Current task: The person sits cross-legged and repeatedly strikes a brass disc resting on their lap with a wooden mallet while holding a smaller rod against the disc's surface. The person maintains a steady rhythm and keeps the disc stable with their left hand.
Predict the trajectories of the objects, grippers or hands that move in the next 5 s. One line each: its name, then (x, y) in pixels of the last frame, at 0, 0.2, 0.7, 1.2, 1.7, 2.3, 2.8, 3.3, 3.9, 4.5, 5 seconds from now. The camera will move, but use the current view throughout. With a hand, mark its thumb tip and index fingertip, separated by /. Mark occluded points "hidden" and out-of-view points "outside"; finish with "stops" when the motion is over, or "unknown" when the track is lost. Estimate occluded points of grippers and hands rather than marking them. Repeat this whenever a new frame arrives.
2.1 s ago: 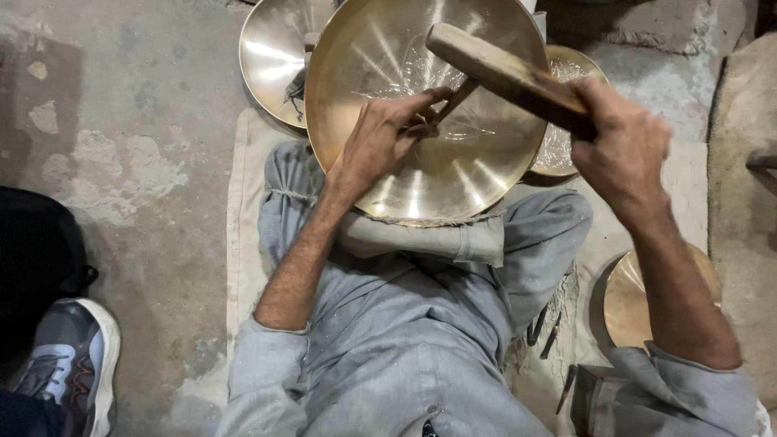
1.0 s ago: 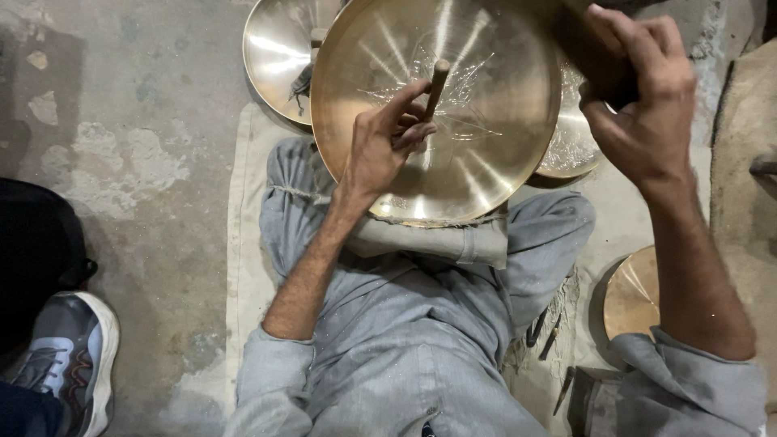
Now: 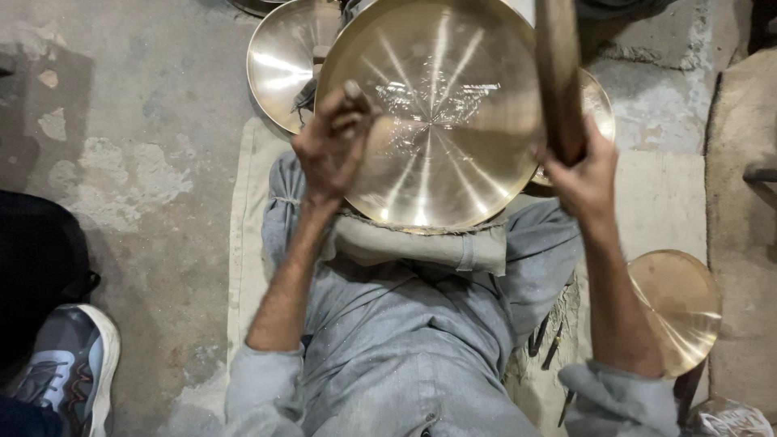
long flat wooden mallet: (560, 75) (535, 118) (583, 136) (543, 73) (515, 76) (532, 60) (512, 58) (514, 68) (545, 61) (528, 80) (517, 88)
thin metal chisel rod: (356, 103) (348, 56) (414, 95) (432, 101) (429, 105) (428, 103) (425, 105) (426, 108) (424, 114) (423, 116) (422, 123)
left hand: (372, 108)/(350, 84) (360, 66)/(337, 38) (419, 130)/(411, 81) (413, 131)/(427, 93) (417, 133)/(423, 94) (421, 134)/(422, 98) (417, 139)/(416, 99) (412, 142)/(416, 99) (414, 145)/(419, 109) (412, 150)/(415, 109) (410, 152)/(416, 109)
right hand: (530, 147)/(553, 119) (515, 183)/(541, 158) (488, 214)/(500, 203) (552, 128)/(574, 67) (574, 120)/(550, 57) (564, 91)/(558, 30) (564, 91)/(546, 35) (563, 98)/(547, 52) (571, 93)/(556, 24) (581, 101)/(553, 61) (556, 108)/(540, 66)

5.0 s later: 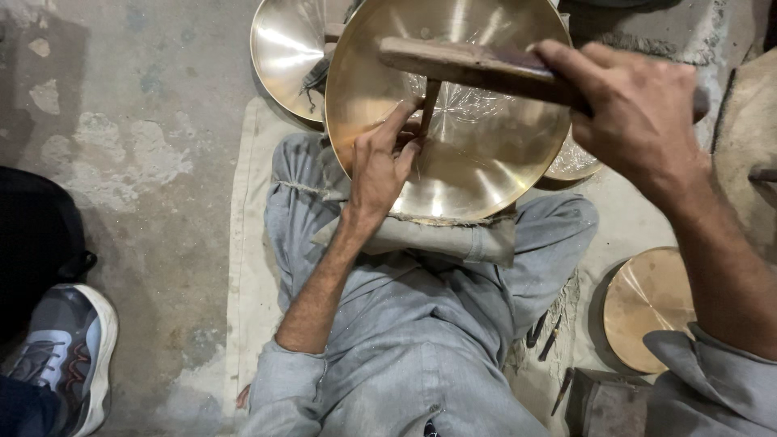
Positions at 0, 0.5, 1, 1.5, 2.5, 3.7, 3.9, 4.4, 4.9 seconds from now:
long flat wooden mallet: (528, 76) (519, 82) (531, 67) (535, 57) (591, 93) (544, 102) (616, 92) (618, 92) (607, 105)
thin metal chisel rod: (429, 109) (423, 114) (424, 116) (423, 121) (456, 99) (477, 110) stops
left hand: (415, 139)/(423, 94) (415, 140)/(414, 97) (414, 144)/(417, 103) (417, 146)/(417, 108) (445, 119)/(461, 80) (451, 128)/(476, 96) (450, 129)/(475, 97) (452, 139)/(478, 103) (448, 141)/(474, 104)
right hand: (567, 99)/(553, 54) (564, 107)/(541, 61) (555, 111)/(533, 45) (549, 111)/(546, 42) (562, 169)/(585, 135) (588, 153)/(590, 106) (585, 149)/(611, 104) (583, 148)/(607, 114) (593, 144)/(612, 112)

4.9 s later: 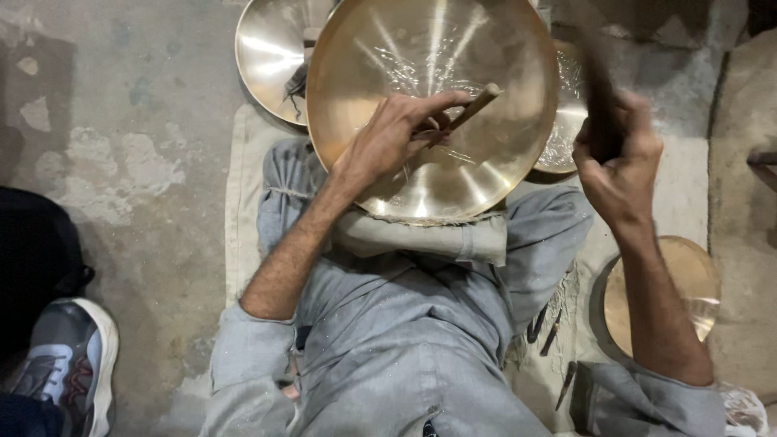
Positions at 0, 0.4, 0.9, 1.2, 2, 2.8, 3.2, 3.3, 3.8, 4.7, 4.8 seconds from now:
long flat wooden mallet: (600, 95) (573, 113) (621, 101) (567, 122) (575, 87) (525, 117) (544, 104) (598, 105) (595, 95) (588, 112) (525, 126)
thin metal chisel rod: (470, 110) (473, 113) (469, 119) (471, 119) (466, 121) (466, 126) (463, 128) (465, 127) (456, 133) (455, 139) (456, 139)
left hand: (441, 139)/(465, 100) (444, 138)/(470, 101) (444, 143)/(470, 104) (441, 144)/(467, 107) (434, 146)/(462, 108) (436, 153)/(463, 114) (432, 153)/(461, 118) (434, 154)/(460, 117) (433, 154)/(456, 119) (427, 162)/(455, 126) (425, 160)/(457, 128)
right hand: (588, 135)/(605, 101) (576, 162)/(578, 113) (577, 156)/(578, 136) (574, 156)/(584, 133) (566, 156)/(596, 110) (561, 172)/(565, 134) (560, 162)/(576, 133) (551, 164)/(571, 139) (553, 167)/(577, 129) (550, 182)/(566, 145) (566, 176)/(568, 144)

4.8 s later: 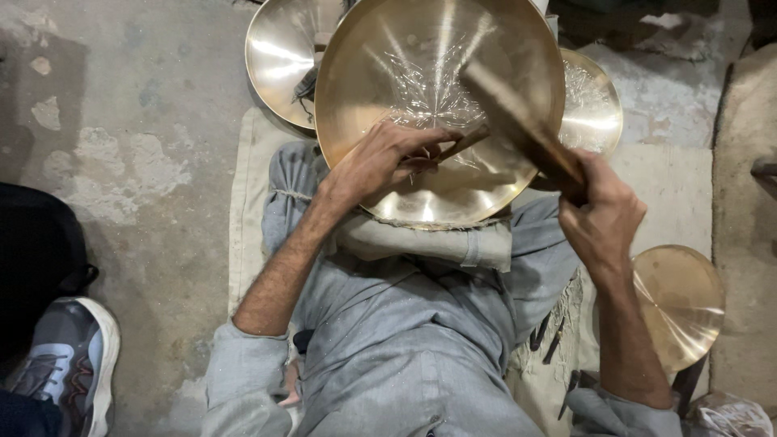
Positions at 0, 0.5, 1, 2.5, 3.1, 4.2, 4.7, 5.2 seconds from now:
long flat wooden mallet: (529, 134) (521, 135) (530, 102) (552, 41) (543, 30) (563, 46) (552, 43) (526, 55)
thin metal chisel rod: (460, 146) (457, 145) (418, 133) (413, 92) (418, 90) (426, 97) stops
left hand: (430, 166)/(462, 135) (432, 166)/(459, 133) (416, 156)/(412, 113) (426, 119)/(409, 75) (428, 122)/(413, 79) (423, 126)/(418, 89) (422, 133)/(423, 91) (423, 132)/(424, 92)
right hand: (570, 185)/(572, 152) (573, 196)/(566, 165) (564, 147)/(579, 95) (585, 83)/(586, 12) (563, 68)/outside (569, 82)/(571, 12) (584, 76)/(581, 18) (566, 73)/(566, 43)

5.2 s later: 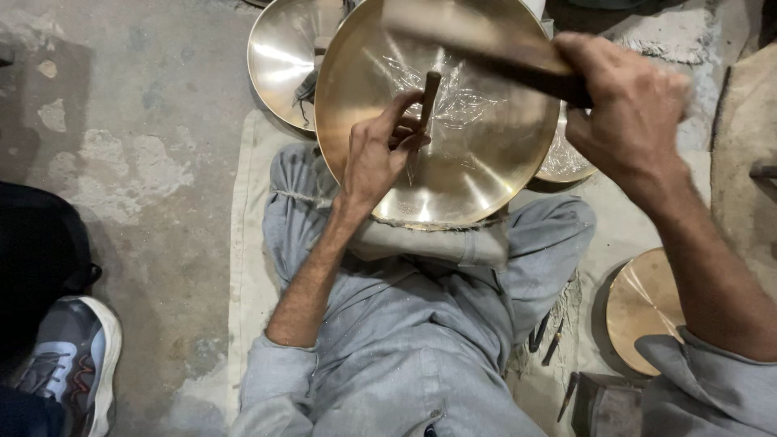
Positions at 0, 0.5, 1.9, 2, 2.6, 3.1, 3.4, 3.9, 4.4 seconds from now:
long flat wooden mallet: (524, 58) (532, 69) (534, 91) (532, 79) (551, 68) (556, 73) (568, 74) (636, 173) (602, 113)
thin metal chisel rod: (429, 103) (431, 106) (434, 115) (432, 117) (433, 118) (435, 124) (435, 127) (450, 98) (478, 126)
left hand: (423, 135)/(424, 95) (422, 137)/(424, 94) (419, 147)/(426, 104) (421, 146)/(428, 107) (421, 148)/(428, 105) (423, 148)/(436, 115) (424, 155)/(433, 116) (437, 128)/(450, 89) (455, 135)/(486, 114)
right hand: (564, 76)/(564, 46) (565, 80)/(557, 50) (577, 106)/(558, 67) (577, 100)/(567, 58) (557, 123)/(558, 71) (564, 116)/(564, 70) (565, 134)/(572, 88) (508, 219)/(533, 202) (547, 195)/(590, 155)

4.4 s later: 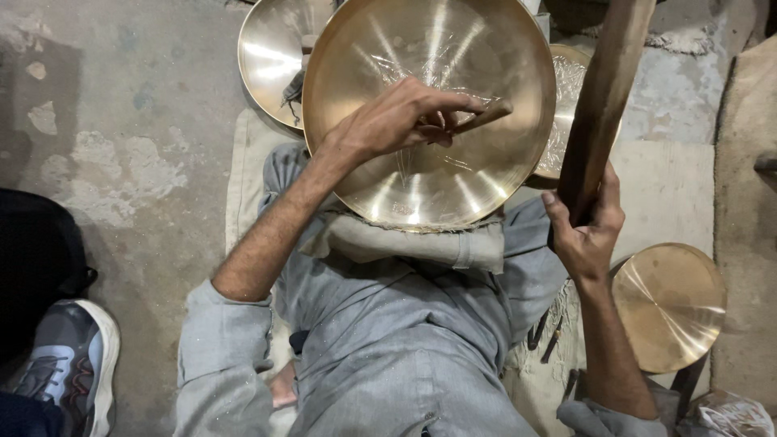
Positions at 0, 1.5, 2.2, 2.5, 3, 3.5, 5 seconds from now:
long flat wooden mallet: (602, 107) (549, 134) (603, 119) (623, 93) (550, 91) (526, 95) (558, 74)
thin metal chisel rod: (476, 121) (477, 122) (468, 113) (463, 112) (455, 110) (448, 113) (441, 118)
left hand: (453, 131)/(484, 109) (453, 129)/(485, 114) (438, 134)/(468, 104) (438, 137)/(460, 100) (435, 132)/(453, 95) (431, 138)/(446, 98) (424, 143)/(439, 108)
right hand: (546, 191)/(590, 150) (563, 189)/(602, 136) (578, 173)/(611, 124) (579, 162)/(613, 113) (584, 146)/(586, 90) (579, 150)/(567, 91) (565, 122)/(566, 64)

